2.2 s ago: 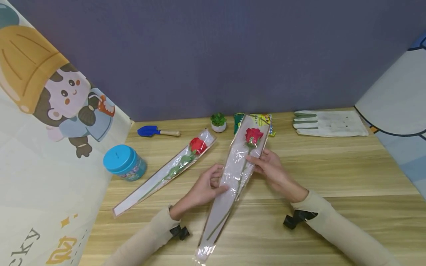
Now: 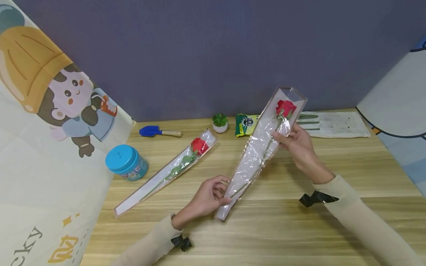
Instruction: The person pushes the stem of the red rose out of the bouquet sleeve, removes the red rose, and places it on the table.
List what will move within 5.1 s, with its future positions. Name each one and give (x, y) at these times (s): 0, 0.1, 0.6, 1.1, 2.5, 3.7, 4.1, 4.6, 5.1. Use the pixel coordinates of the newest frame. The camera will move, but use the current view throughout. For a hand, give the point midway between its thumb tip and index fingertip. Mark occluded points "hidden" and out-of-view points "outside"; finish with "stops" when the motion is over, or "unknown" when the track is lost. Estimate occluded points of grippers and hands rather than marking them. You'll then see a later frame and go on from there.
red rose with bare stem: (266, 152) (266, 152) (266, 149) (266, 145) (276, 135) (271, 137) (271, 138) (266, 136) (264, 134)
clear pink bouquet sleeve: (258, 154) (258, 153) (257, 153) (258, 151) (265, 145) (260, 150) (259, 150) (254, 153) (251, 155)
left hand: (233, 196) (233, 195) (233, 192) (236, 191) (238, 191) (244, 181) stops
right hand: (279, 127) (278, 127) (275, 132) (271, 134) (281, 124) (275, 129) (273, 132) (267, 138) (263, 142)

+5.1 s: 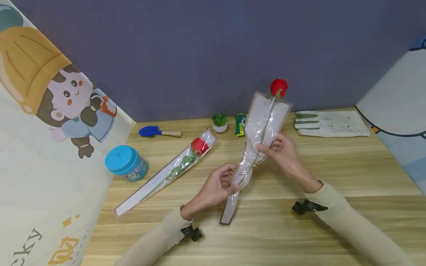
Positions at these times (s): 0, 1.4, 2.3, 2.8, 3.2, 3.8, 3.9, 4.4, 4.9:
red rose with bare stem: (264, 134) (273, 123) (270, 124) (268, 125) (268, 125) (266, 122) (266, 123) (268, 122) (263, 128)
clear pink bouquet sleeve: (252, 154) (257, 154) (254, 156) (253, 159) (253, 159) (249, 163) (249, 163) (250, 165) (247, 171)
left hand: (242, 180) (244, 179) (248, 173) (248, 173) stops
right hand: (263, 141) (272, 134) (268, 136) (267, 137) (266, 139) (261, 145) (261, 146) (264, 146) (261, 149)

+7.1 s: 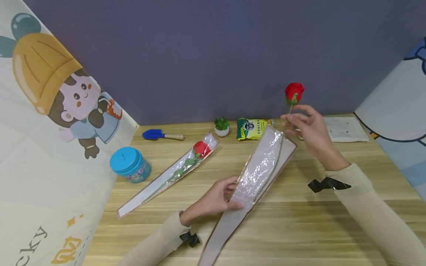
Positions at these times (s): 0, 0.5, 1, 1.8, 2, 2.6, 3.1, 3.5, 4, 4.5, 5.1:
red rose with bare stem: (283, 139) (313, 111) (346, 108) (322, 174) (315, 185) (311, 191) stops
clear pink bouquet sleeve: (249, 189) (242, 193) (228, 196) (234, 192) stops
left hand: (247, 198) (239, 202) (228, 199) (233, 190) (232, 190) (228, 188) (215, 175) (194, 163) (185, 160) (183, 161) (185, 167)
right hand: (293, 110) (332, 84) (367, 80) (319, 141) (308, 152) (303, 159) (294, 149) (252, 152) (215, 163) (205, 168) (202, 167)

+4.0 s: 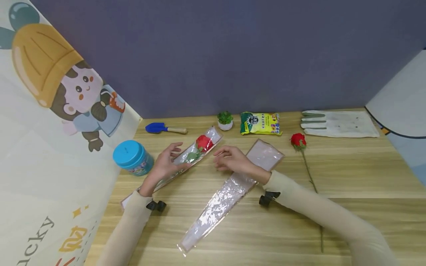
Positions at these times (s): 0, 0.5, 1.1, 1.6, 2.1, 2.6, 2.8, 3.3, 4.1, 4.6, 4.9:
red rose with leafy stem: (186, 163) (186, 163) (188, 164) (192, 173) (202, 170) (220, 163) (225, 160) (242, 150) (251, 146) stops
clear pale lilac bouquet sleeve: (176, 168) (176, 167) (178, 169) (185, 178) (195, 175) (214, 173) (220, 170) (235, 158) (244, 155) stops
left hand: (187, 154) (185, 155) (187, 162) (188, 161) (196, 156) (212, 154) (219, 158) (230, 175) (238, 177) stops
right hand: (217, 159) (207, 163) (205, 162) (211, 159) (215, 151) (226, 144) (232, 142) (252, 130) (257, 128) (253, 135) (252, 138)

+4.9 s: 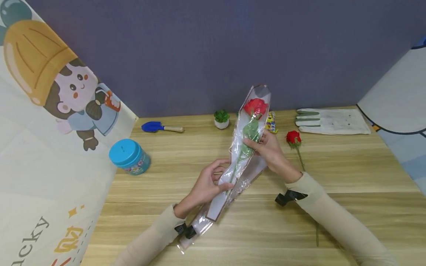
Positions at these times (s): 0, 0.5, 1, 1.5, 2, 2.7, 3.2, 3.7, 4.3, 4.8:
red rose with leafy stem: (245, 144) (246, 142) (246, 136) (245, 135) (248, 132) (260, 124) (260, 124) (257, 123) (255, 126) (252, 124)
clear pale lilac bouquet sleeve: (238, 154) (240, 155) (239, 151) (238, 150) (241, 149) (247, 147) (248, 146) (247, 145) (246, 148) (241, 148)
left hand: (234, 175) (237, 174) (237, 171) (236, 170) (239, 168) (239, 175) (239, 162) (240, 163) (238, 166) (236, 165)
right hand: (249, 135) (247, 140) (245, 142) (243, 146) (245, 146) (254, 136) (254, 136) (252, 136) (251, 139) (246, 143)

